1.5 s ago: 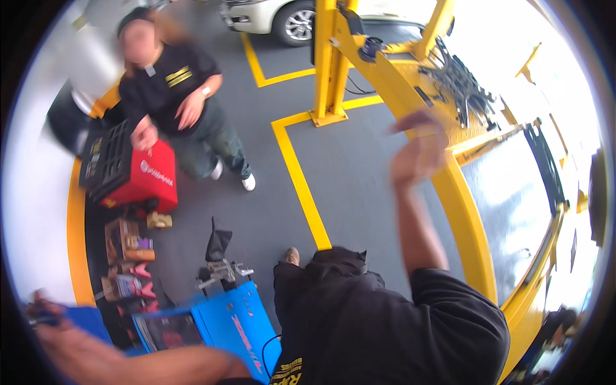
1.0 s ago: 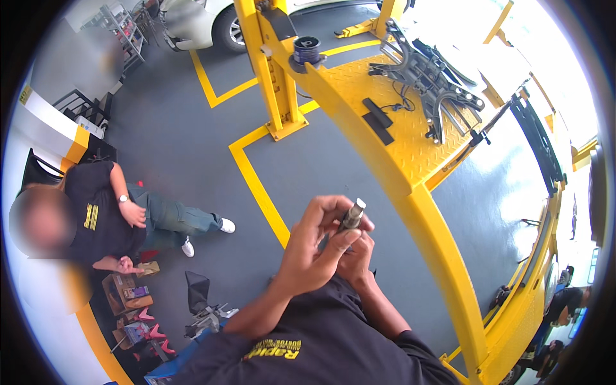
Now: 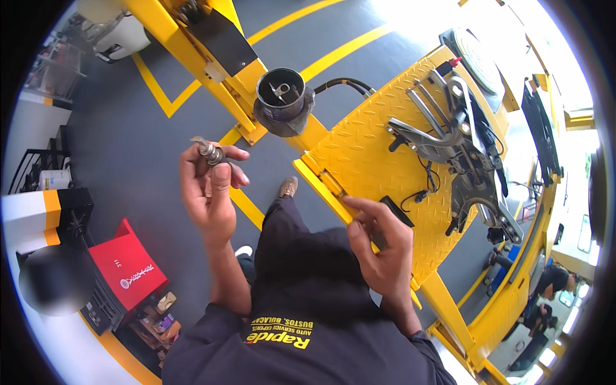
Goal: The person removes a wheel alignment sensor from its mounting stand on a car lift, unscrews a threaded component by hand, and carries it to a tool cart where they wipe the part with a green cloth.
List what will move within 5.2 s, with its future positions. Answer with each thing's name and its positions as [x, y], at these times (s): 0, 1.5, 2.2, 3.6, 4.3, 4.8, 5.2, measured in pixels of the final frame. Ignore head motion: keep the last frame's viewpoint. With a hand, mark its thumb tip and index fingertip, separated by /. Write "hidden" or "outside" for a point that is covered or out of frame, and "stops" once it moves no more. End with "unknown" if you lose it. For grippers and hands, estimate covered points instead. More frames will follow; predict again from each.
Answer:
black-handled metal clamp pin: [212, 154] [245, 82] [258, 68] [414, 274] [434, 225] [443, 199] [443, 198]
left hand: [223, 164]/[215, 146] [242, 91]/[244, 72] [257, 78]/[262, 59] [406, 274]/[420, 269] [425, 221]/[439, 219] [436, 195]/[443, 186] [438, 197]/[442, 191]
right hand: [353, 229]/[351, 205] [257, 131]/[278, 117] [264, 102]/[290, 85] [377, 305]/[422, 296] [425, 269]/[443, 237] [450, 269]/[450, 222] [426, 231]/[460, 216]

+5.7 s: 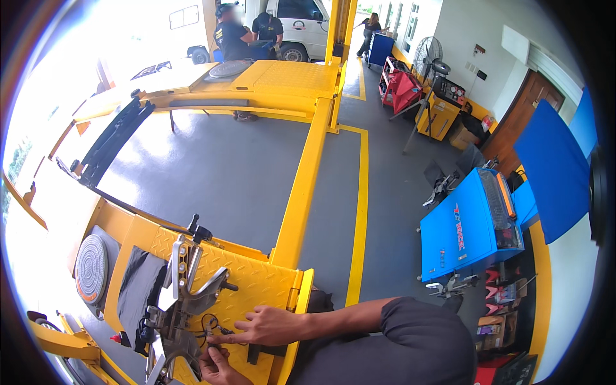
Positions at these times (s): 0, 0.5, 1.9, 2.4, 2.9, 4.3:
black-handled metal clamp pin: [211, 341] [217, 341] [203, 357] [200, 355] [204, 355] [196, 275]
left hand: [209, 348]/[213, 343] [214, 351]/[216, 347] [217, 359]/[206, 360] [207, 361]/[205, 358] [219, 359]/[208, 359] [197, 286]/[209, 274]
right hand: [246, 335]/[213, 339] [251, 330]/[217, 340] [246, 362]/[201, 336] [239, 324]/[207, 344] [235, 347]/[211, 339] [146, 215]/[141, 225]

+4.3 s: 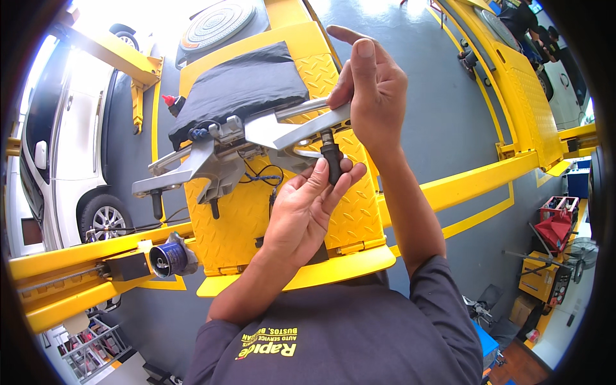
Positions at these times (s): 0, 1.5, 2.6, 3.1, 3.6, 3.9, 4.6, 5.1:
black-handled metal clamp pin: hidden [331, 183] [330, 193] [248, 256] [160, 316] [157, 307] [150, 298] [144, 294]
left hand: [316, 163]/[339, 163] [331, 191]/[321, 192] [335, 202]/[337, 207] [265, 271]/[256, 254] [177, 320]/[169, 313] [171, 312]/[163, 305] [164, 303]/[156, 295] [157, 299]/[151, 290]
right hand: [364, 42]/[332, 39] [349, 152]/[346, 141] [358, 139]/[345, 140] [319, 230]/[312, 220] [175, 286]/[167, 271] [184, 284]/[179, 266] [171, 285]/[171, 267] [183, 282]/[182, 267]

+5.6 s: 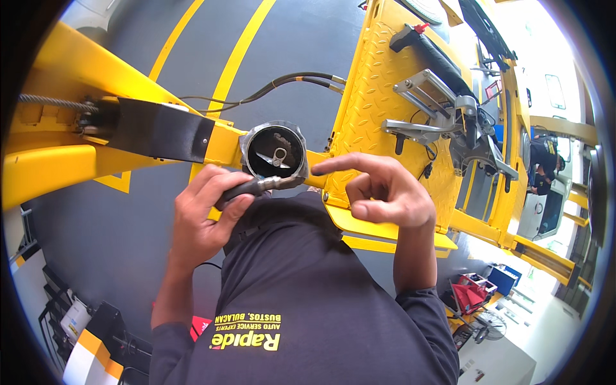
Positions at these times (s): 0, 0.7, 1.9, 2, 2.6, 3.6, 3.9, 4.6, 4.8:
black-handled metal clamp pin: [252, 189] [406, 195] [491, 212] [492, 212] [479, 190] [460, 191] [456, 186] [461, 179] [459, 178]
left hand: [254, 198]/[247, 179] [362, 194]/[368, 172] [459, 204]/[470, 193] [462, 204]/[472, 193] [458, 183]/[450, 184] [448, 190]/[442, 192] [444, 187]/[437, 187] [450, 178]/[444, 179] [448, 175]/[444, 176]
right hand: [353, 211]/[320, 167] [391, 218]/[387, 192] [469, 247]/[485, 210] [467, 242]/[487, 209] [453, 209]/[469, 186] [470, 190]/[480, 173] [464, 187]/[476, 168] stops

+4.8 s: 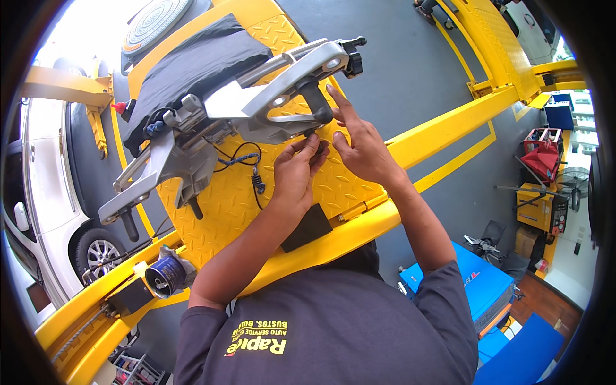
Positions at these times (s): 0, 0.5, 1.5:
left hand: [313, 137]/[317, 139] [322, 141]/[320, 141] [277, 227]/[271, 214]
right hand: [339, 134]/[335, 87] [339, 136]/[334, 90] [308, 181]/[293, 164]

